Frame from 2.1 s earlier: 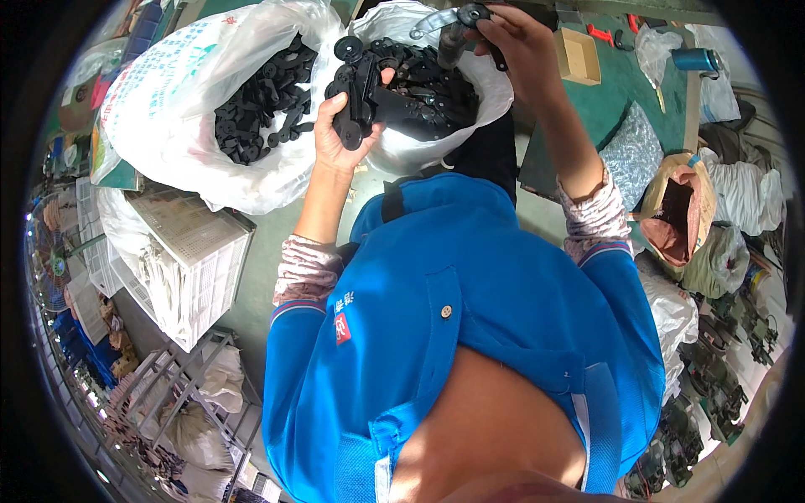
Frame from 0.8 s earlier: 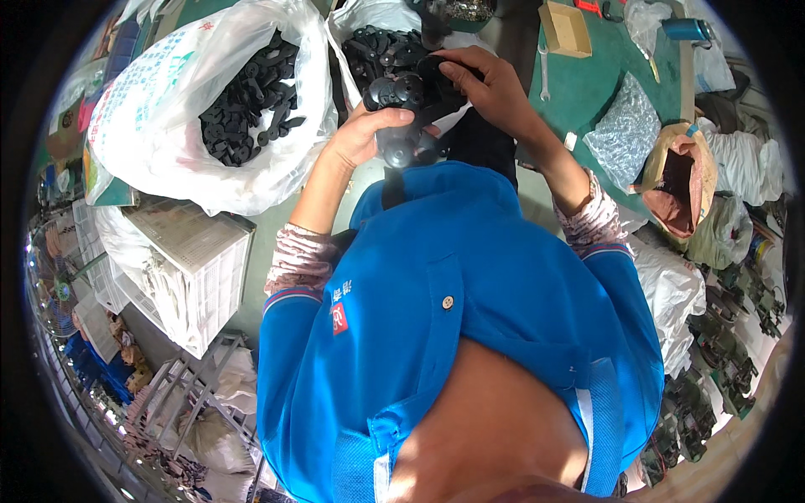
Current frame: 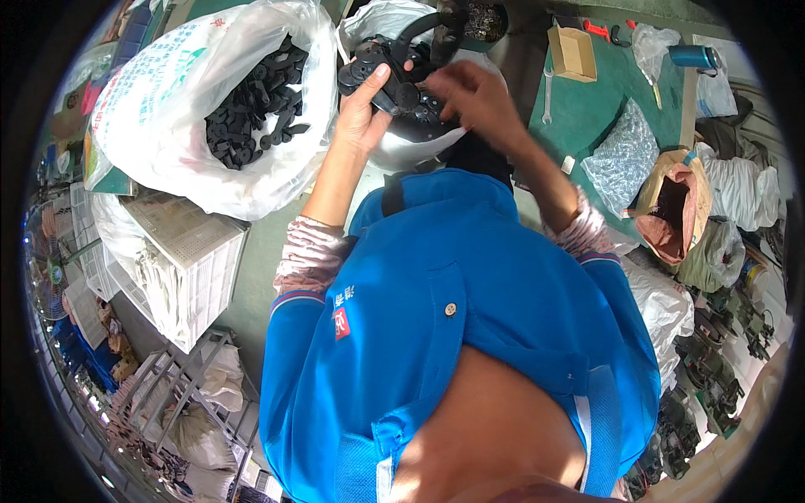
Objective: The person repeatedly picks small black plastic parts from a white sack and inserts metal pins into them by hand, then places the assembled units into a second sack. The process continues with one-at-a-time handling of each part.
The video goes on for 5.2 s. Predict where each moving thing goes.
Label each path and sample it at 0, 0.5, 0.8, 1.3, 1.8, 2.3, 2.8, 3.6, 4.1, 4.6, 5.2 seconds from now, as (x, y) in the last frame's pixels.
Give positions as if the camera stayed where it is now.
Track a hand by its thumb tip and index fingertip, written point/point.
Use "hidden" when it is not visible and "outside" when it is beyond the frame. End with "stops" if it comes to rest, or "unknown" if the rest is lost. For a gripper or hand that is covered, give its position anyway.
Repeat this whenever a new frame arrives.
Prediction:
bunch of black plastic parts: (375, 78) (379, 102) (400, 126) (368, 93) (393, 101) (402, 109) (389, 94) (410, 114) (406, 113) (390, 68) (390, 77)
black plastic hinged part: (406, 96) (520, 85) (451, 85) (450, 7) (445, 25) hidden hidden hidden hidden hidden hidden
black plastic hinged part: hidden hidden hidden hidden (421, 81) (433, 102) (454, 20) (440, 19) hidden hidden hidden
black plastic hinged part: hidden hidden hidden hidden hidden hidden hidden (478, 87) (474, 44) (444, 14) hidden
black plastic hinged part: hidden hidden hidden hidden hidden hidden hidden hidden hidden (394, 90) (430, 108)
left hand: (383, 67)/(386, 50) (387, 115)/(394, 81) (400, 147)/(422, 98) (384, 96)/(389, 65) (415, 112)/(418, 81) (435, 129)/(440, 102) (411, 99)/(416, 73) (422, 98)/(451, 95) (414, 99)/(427, 89) (393, 60)/(396, 46) (401, 70)/(392, 47)
right hand: (434, 85)/(438, 83) (514, 93)/(505, 80) (463, 86)/(444, 66) outside/(462, 15) (428, 77)/(432, 65) (440, 94)/(437, 82) (469, 2)/(464, 8) (493, 79)/(465, 66) (491, 45)/(479, 25) outside/(465, 16) (459, 111)/(443, 104)

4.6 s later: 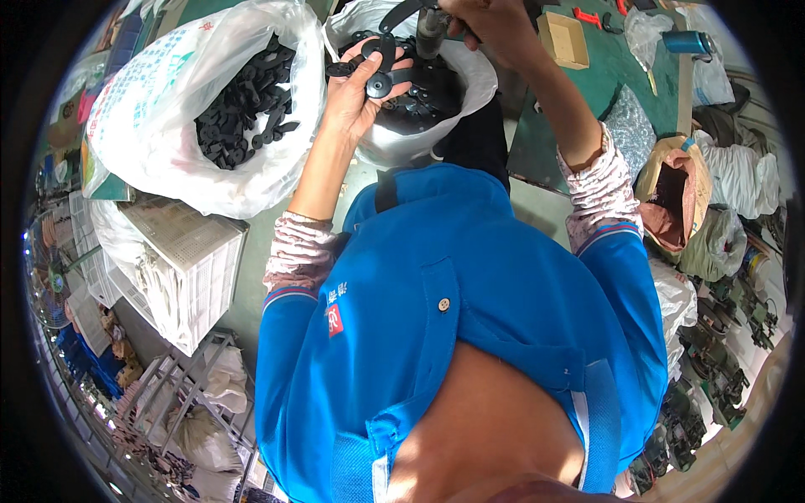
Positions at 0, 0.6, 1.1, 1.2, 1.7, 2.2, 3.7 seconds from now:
black plastic hinged part: (380, 84) (417, 100) (444, 96) (432, 94) (431, 6) hidden hidden
black plastic hinged part: hidden hidden hidden hidden hidden (399, 66) (425, 11)
large white printed sack of parts: (208, 107) (208, 107) (208, 107) (208, 107) (208, 107) (208, 107) (194, 116)
left hand: (376, 54)/(380, 41) (385, 63)/(376, 42) (395, 70)/(373, 42) (400, 77)/(380, 43) (382, 71)/(393, 62) (399, 76)/(413, 91) (111, 73)/(118, 63)
right hand: outside/(447, 6) (445, 101)/(430, 96) (453, 94)/(432, 94) (446, 92)/(426, 94) outside/(448, 3) (425, 71)/(417, 66) (439, 6)/(433, 3)

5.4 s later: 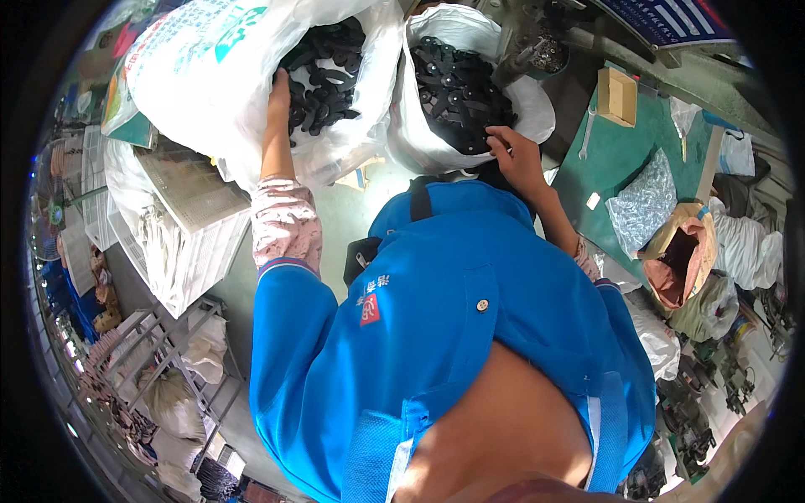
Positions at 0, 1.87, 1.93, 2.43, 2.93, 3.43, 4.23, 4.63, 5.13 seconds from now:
large white printed sack of parts: (258, 82) (276, 75) stops
bunch of black plastic parts: (306, 98) (436, 88) (435, 89) (433, 91) (433, 100) (440, 91) (448, 109) (443, 107) (466, 113)
black plastic hinged part: hidden (560, 63) (554, 60) (543, 68) (543, 68) hidden hidden hidden hidden
black plastic hinged part: hidden hidden hidden (511, 112) (521, 95) (534, 38) (519, 54) hidden hidden
black plastic hinged part: hidden hidden hidden hidden hidden hidden (517, 110) (536, 58) (515, 46)
left hand: (292, 71)/(275, 69) (462, 86)/(469, 64) (462, 86)/(469, 65) (460, 93)/(464, 67) (467, 104)/(465, 75) (449, 71)/(466, 72) (480, 103)/(481, 97) (474, 105)/(474, 97) (494, 127)/(496, 117)
right hand: (492, 140)/(490, 131) (546, 43)/(539, 40) (537, 57)/(532, 46) (518, 121)/(505, 110) (531, 97)/(524, 83) (547, 28)/(535, 30) (524, 112)/(525, 90) (555, 41)/(550, 38) (505, 85)/(501, 75)

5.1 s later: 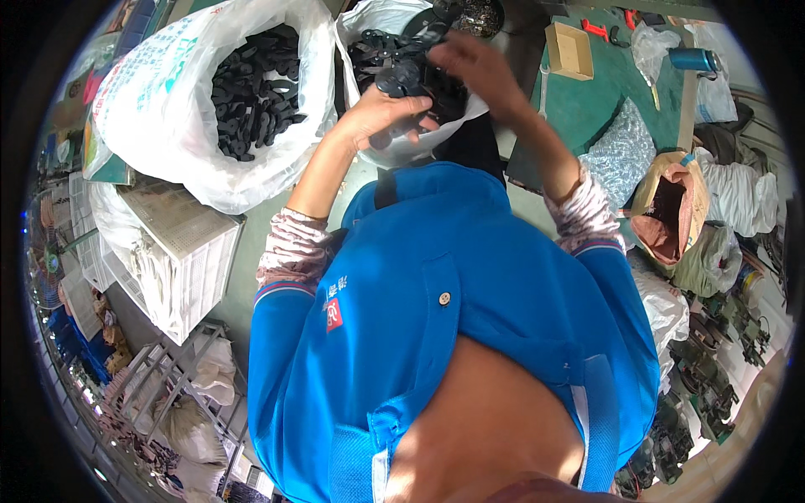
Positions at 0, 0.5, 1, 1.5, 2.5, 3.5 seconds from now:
bunch of black plastic parts: (400, 96) (408, 147) (383, 143) (376, 59) hidden hidden
black plastic hinged part: hidden (443, 96) (459, 36) (439, 12) hidden hidden
black plastic hinged part: hidden hidden hidden hidden (459, 27) (450, 1)
black plastic hinged part: hidden hidden hidden hidden (392, 115) (418, 133)
left hand: (429, 102)/(433, 93) (401, 99)/(427, 156) (412, 119)/(414, 122) (387, 60)/(391, 46) (404, 84)/(409, 79) (285, 133)/(276, 85)
right hand: (432, 60)/(430, 51) (460, 74)/(423, 82) (473, 38)/(460, 25) (450, 40)/(445, 30) (469, 23)/(458, 12) (442, 131)/(439, 126)

